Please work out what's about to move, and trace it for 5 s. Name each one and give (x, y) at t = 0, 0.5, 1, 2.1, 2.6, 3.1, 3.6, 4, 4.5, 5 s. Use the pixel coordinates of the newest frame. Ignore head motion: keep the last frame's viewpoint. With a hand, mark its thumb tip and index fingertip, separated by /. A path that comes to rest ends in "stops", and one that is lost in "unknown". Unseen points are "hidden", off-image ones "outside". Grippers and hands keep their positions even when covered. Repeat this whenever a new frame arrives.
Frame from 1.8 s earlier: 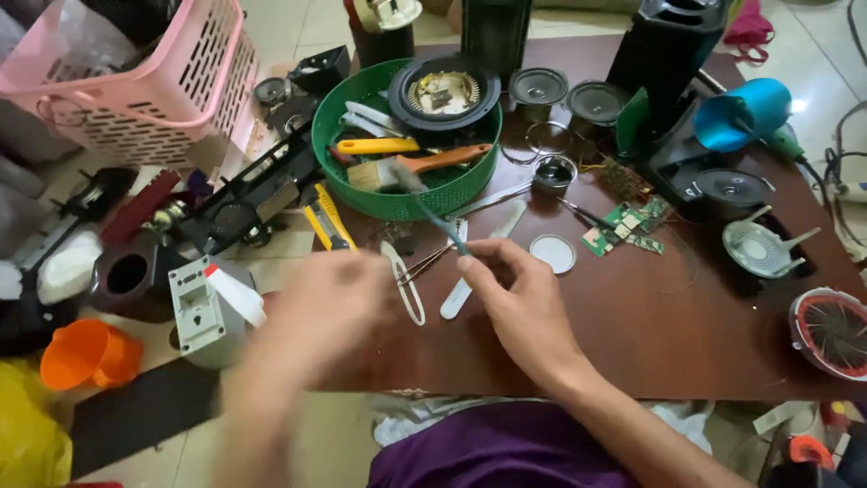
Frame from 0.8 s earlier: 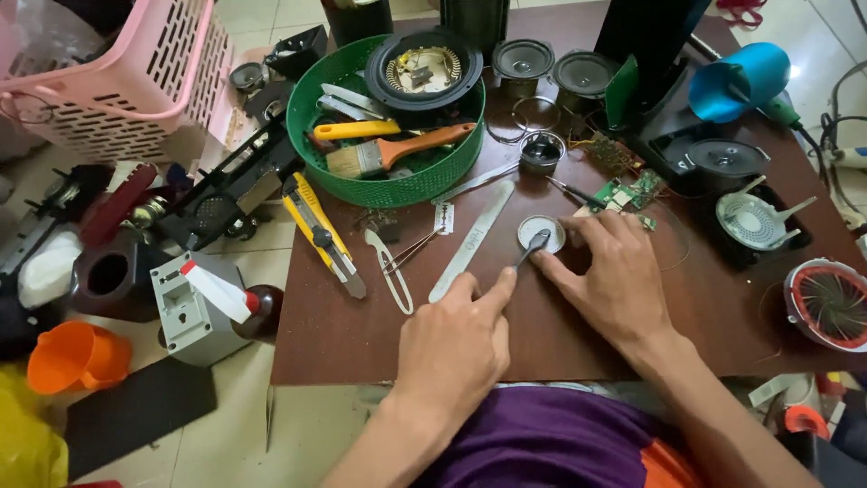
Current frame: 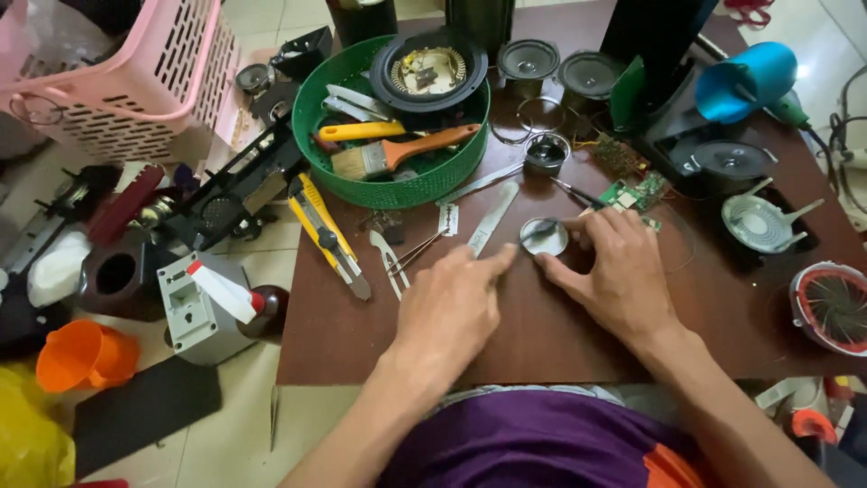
blue toothbrush with dark bristles: (515, 248) (519, 266) (510, 252) (513, 270) (519, 257) (503, 267) (503, 257) (496, 264) (521, 262) (518, 265)
left hand: (482, 280)/(511, 260) (485, 309)/(510, 279) (484, 298)/(504, 260) (488, 326)/(501, 279) (502, 309)/(514, 262) (482, 320)/(496, 279) (482, 303)/(497, 258) (472, 319)/(492, 279) (494, 300)/(521, 276) (495, 314)/(513, 271)

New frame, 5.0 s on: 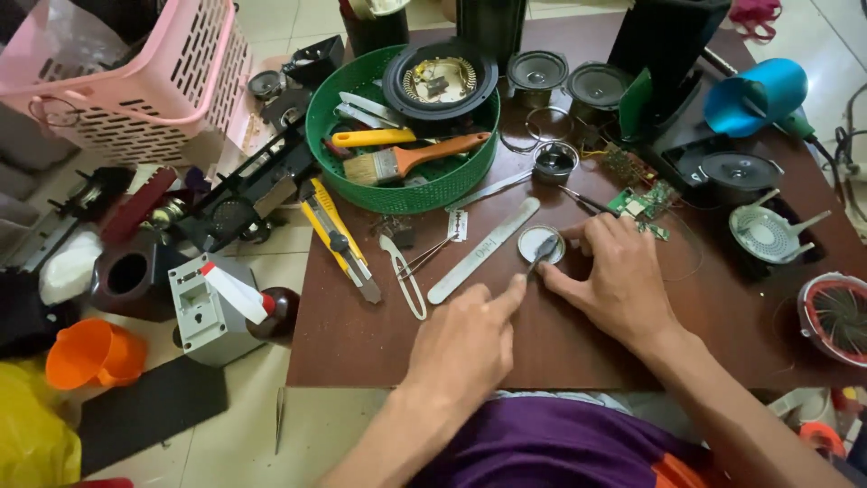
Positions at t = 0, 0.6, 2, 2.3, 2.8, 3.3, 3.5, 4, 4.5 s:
blue toothbrush with dark bristles: (526, 274) (501, 250) (485, 253) (495, 254) (503, 247) (485, 249) (472, 230) (473, 237) (470, 230)
small round white cap with metal rim: (540, 245) (541, 247) (539, 245) (575, 222) (575, 229) (566, 223) (552, 245) (572, 243) (575, 234)
long grey nail file: (484, 249) (484, 249) (484, 249) (484, 249) (484, 249) (500, 237) (488, 230) stops
green circuit board: (637, 206) (637, 206) (637, 206) (637, 206) (637, 206) (632, 202) (620, 211) (638, 207) (638, 207)
left hand: (502, 323)/(520, 280) (471, 285)/(498, 259) (466, 290)/(481, 256) (481, 298)/(491, 259) (491, 280)/(501, 245) (477, 271)/(480, 241) (466, 254)/(464, 219) (469, 263)/(468, 232) (466, 257)/(468, 229)
right hand: (547, 270)/(569, 241) (535, 270)/(568, 242) (541, 267)/(565, 244) (587, 231)/(596, 235) (560, 243)/(598, 204) (565, 244)/(582, 209) (551, 264)/(566, 247) (569, 263)/(580, 208) (561, 258)/(569, 204)

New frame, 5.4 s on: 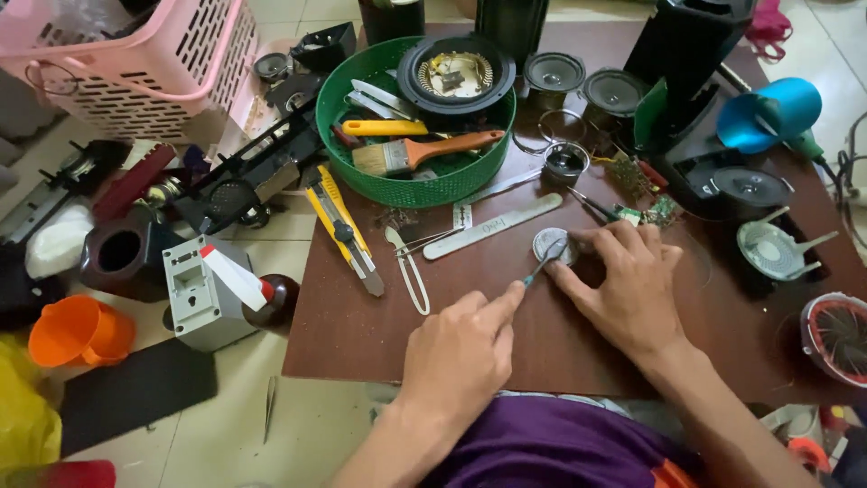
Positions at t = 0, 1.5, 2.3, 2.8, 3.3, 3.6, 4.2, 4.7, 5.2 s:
blue toothbrush with dark bristles: (528, 279) (516, 257) (509, 270) (512, 259) (527, 266) (541, 283) (529, 274) (528, 286) (493, 265)
left hand: (502, 325)/(517, 288) (492, 291)/(508, 266) (482, 302)/(502, 272) (489, 296)/(506, 266) (502, 303)/(519, 277) (515, 328)/(530, 290) (506, 316)/(518, 275) (499, 333)/(514, 288) (471, 298)/(483, 270)

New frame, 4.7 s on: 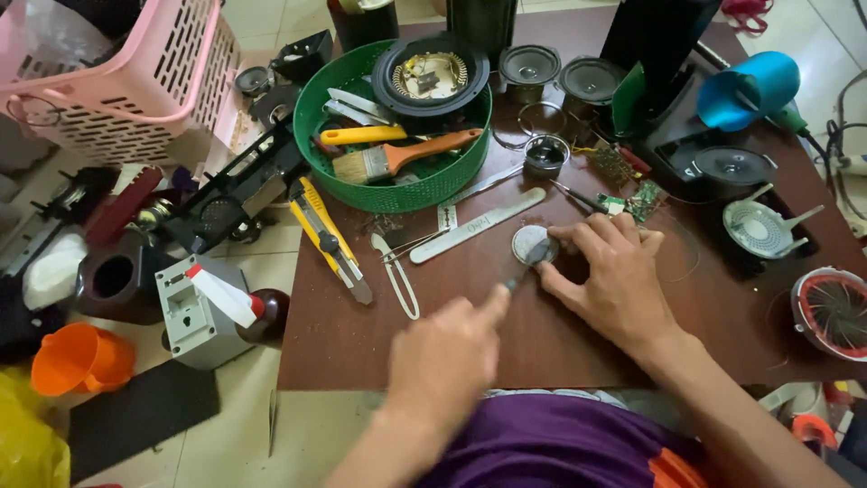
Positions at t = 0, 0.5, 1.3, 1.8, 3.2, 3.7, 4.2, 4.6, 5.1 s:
blue toothbrush with dark bristles: (511, 285) (476, 266) (519, 268) (509, 275) (513, 263) (505, 264) (493, 265) (518, 263) (515, 270)
left hand: (485, 334)/(498, 288) (456, 301)/(467, 272) (495, 307)/(520, 268) (480, 326)/(511, 270) (502, 301)/(512, 253) (490, 303)/(506, 256) (477, 295)/(498, 255) (500, 293)/(523, 253) (507, 314)/(511, 260)

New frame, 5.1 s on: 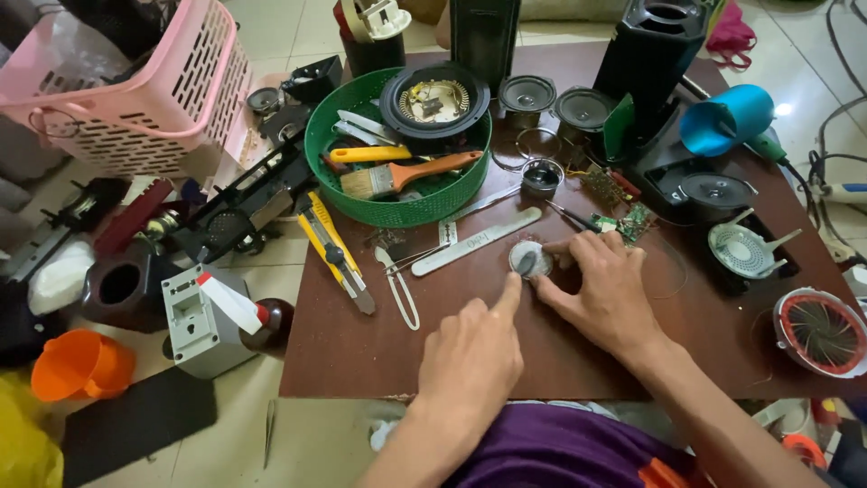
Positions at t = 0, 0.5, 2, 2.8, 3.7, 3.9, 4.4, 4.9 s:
blue toothbrush with dark bristles: (512, 285) (511, 268) (505, 272) (520, 289) (506, 272) (507, 265) (511, 282) (502, 282)
left hand: (504, 327)/(509, 275) (495, 299)/(509, 260) (492, 310)/(500, 257) (506, 336)/(516, 280) (497, 314)/(501, 263) (495, 300)/(504, 257) (497, 329)/(506, 269) (482, 313)/(500, 264)

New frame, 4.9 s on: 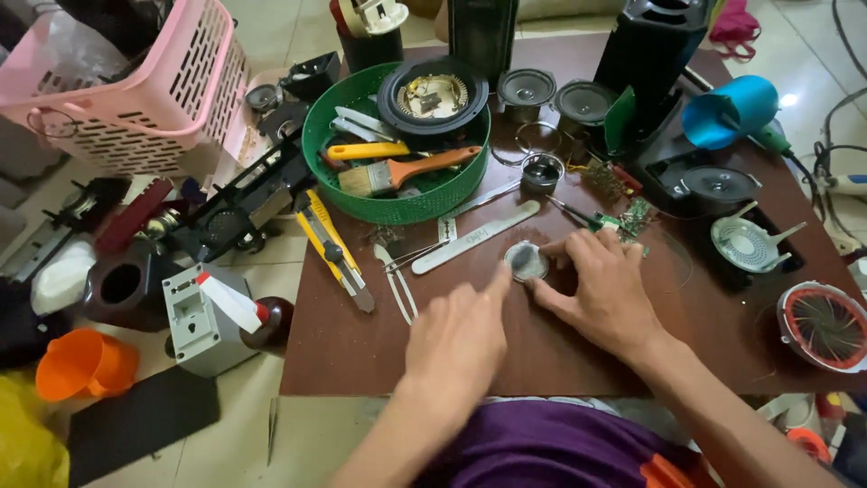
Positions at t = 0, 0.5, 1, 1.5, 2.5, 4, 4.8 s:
left hand: (484, 309)/(501, 260) (500, 308)/(511, 259) (485, 334)/(498, 275) (491, 306)/(501, 255) (493, 328)/(514, 276) (484, 343)/(499, 285) (481, 315)/(501, 268)

